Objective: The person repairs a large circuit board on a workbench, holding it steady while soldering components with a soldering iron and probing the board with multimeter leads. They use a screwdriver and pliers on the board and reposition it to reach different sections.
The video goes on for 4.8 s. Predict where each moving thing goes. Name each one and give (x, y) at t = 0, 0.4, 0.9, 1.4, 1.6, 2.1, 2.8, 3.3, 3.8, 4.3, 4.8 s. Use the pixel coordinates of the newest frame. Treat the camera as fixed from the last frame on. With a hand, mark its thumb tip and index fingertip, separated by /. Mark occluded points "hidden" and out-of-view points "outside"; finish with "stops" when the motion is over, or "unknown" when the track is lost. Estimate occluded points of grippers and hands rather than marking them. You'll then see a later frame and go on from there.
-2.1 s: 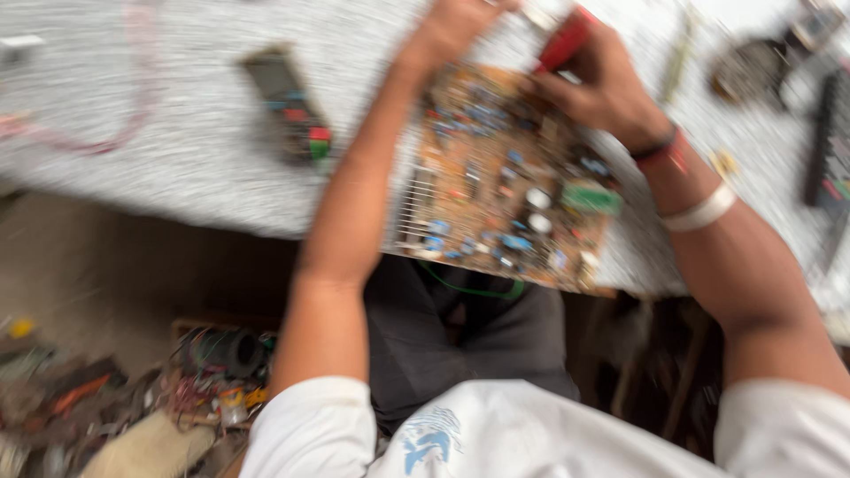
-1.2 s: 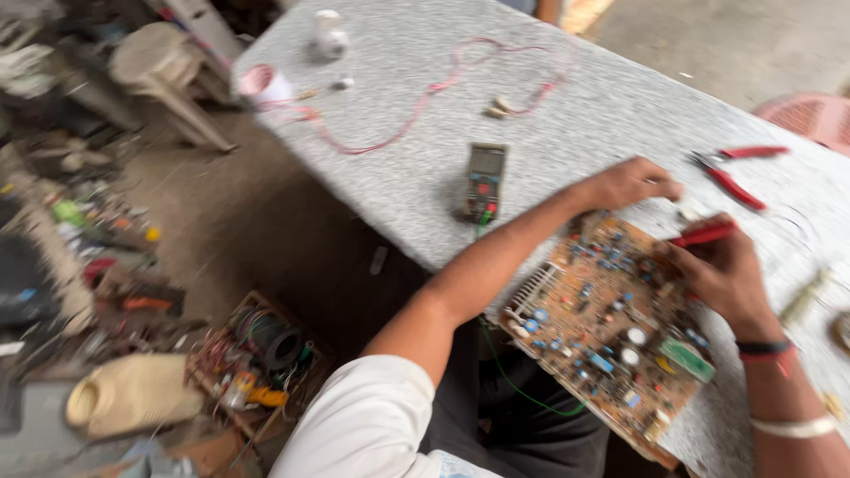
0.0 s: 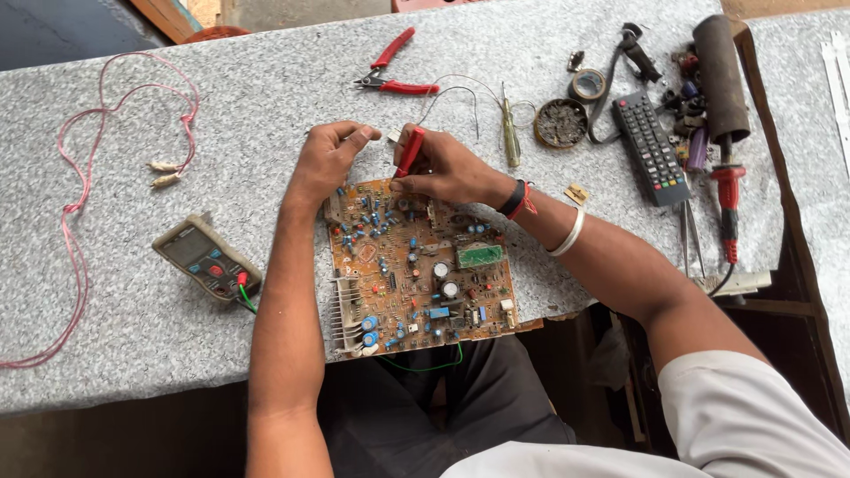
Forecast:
red-handled screwdriver: (408, 155) (408, 156) (400, 159) (385, 187) (382, 186) (378, 180) (378, 186) stops
right hand: (394, 189)/(404, 164) (393, 190)/(405, 165) (405, 177)/(394, 164) (392, 203)/(388, 191) (386, 205)/(390, 193) (379, 208)/(378, 198) (377, 207)/(385, 188) (377, 207)/(385, 187) (379, 205)/(385, 187) (380, 206)/(391, 186) (381, 207)/(392, 187)

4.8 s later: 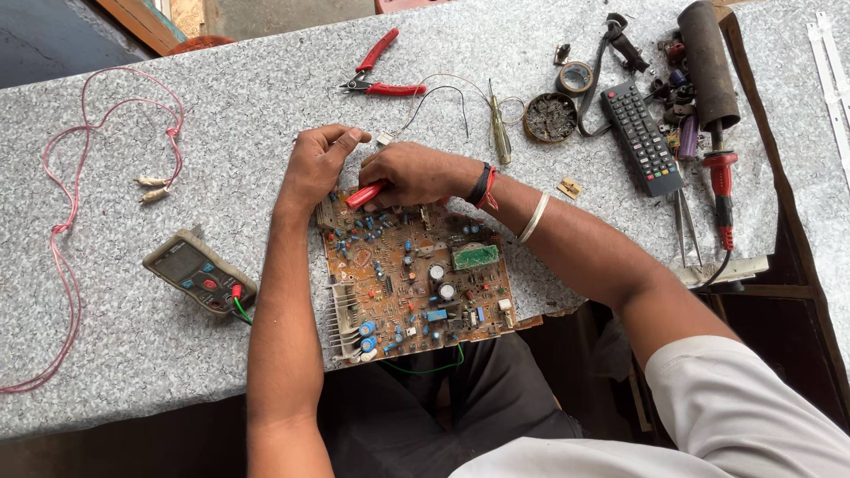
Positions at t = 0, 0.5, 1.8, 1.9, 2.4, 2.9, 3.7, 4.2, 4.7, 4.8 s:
red-handled screwdriver: (367, 195) (367, 198) (364, 199) (366, 198) (407, 155) (407, 155) (405, 155) (410, 142) (399, 149) (391, 154)
large brown circuit board: (416, 275) (416, 275) (416, 275) (416, 275) (416, 275) (414, 273) (414, 269) (410, 260) stops
left hand: (357, 133)/(365, 140) (357, 131)/(366, 139) (357, 132)/(365, 137) (358, 132)/(365, 138) (371, 165)/(357, 139) (395, 199)/(383, 180) (380, 202)/(358, 184) (374, 182)/(362, 179) stops
right hand: (373, 213)/(383, 192) (375, 209)/(383, 191) (375, 209)/(375, 194) (375, 208)/(379, 194) (410, 170)/(424, 157) (405, 173)/(426, 158) (410, 171)/(428, 155) (415, 159)/(421, 148) (416, 137)/(411, 148) (407, 140)/(402, 149)

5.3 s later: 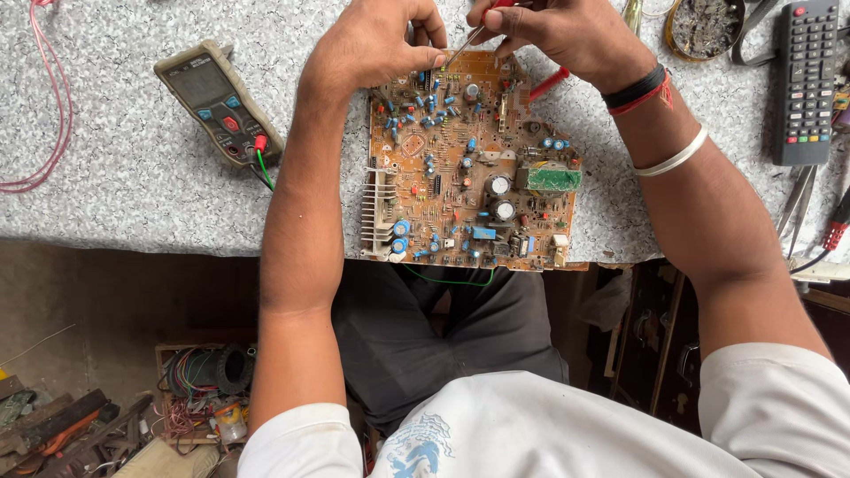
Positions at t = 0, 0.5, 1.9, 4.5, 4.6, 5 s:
red-handled screwdriver: (489, 17) (491, 17) (497, 6) hidden hidden (535, 20)
left hand: (441, 60)/(433, 45) (444, 60)/(436, 43) (435, 65)/(432, 52) (412, 18)/(397, 37) (421, 20)/(401, 31) (498, 92)/(492, 66)
right hand: (493, 18)/(479, 12) (487, 28)/(478, 15) (485, 22)/outside unknown

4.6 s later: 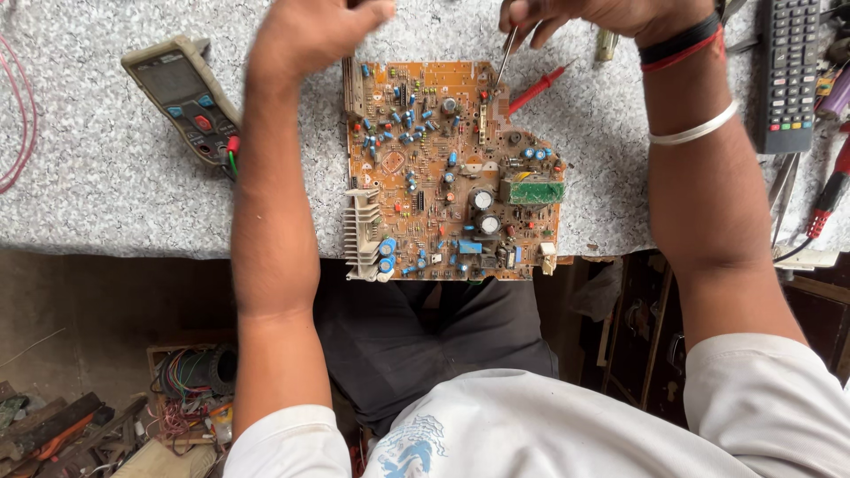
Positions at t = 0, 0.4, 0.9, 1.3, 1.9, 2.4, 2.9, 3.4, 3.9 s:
red-handled screwdriver: hidden (513, 9) outside outside outside outside outside (519, 2) (544, 20)
large brown circuit board: (453, 174) (453, 174) (453, 190) (451, 192) (445, 207) (451, 198) (453, 187) (446, 199) (450, 194)
left hand: (397, 11)/(377, 23) (477, 85)/(470, 58) (486, 106)/(475, 87) (490, 106)/(485, 89) (488, 111)/(489, 94) (477, 100)/(484, 85) (480, 102)/(474, 75) (477, 106)/(475, 85) (482, 102)/(480, 83)

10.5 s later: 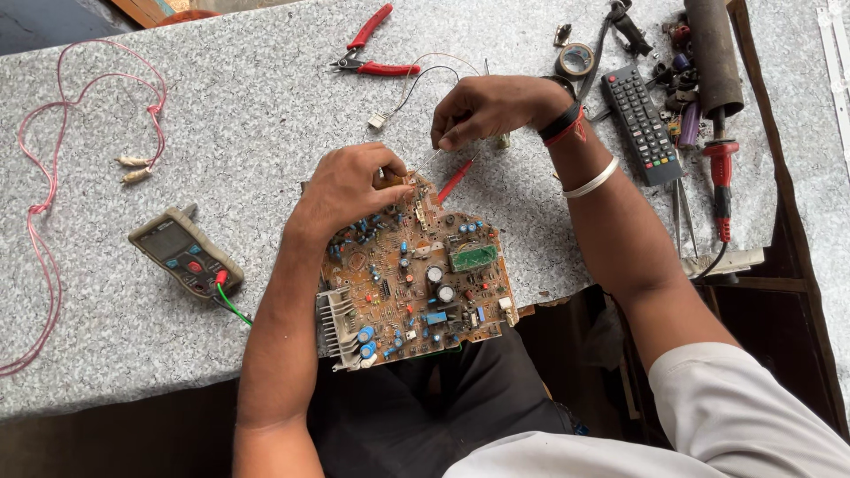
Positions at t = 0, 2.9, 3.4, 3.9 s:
large brown circuit board: (412, 274) (415, 277) (386, 288) (403, 285)
left hand: (410, 195)/(399, 182) (408, 175)/(400, 168) (387, 187)/(383, 176) (394, 187)/(391, 177)

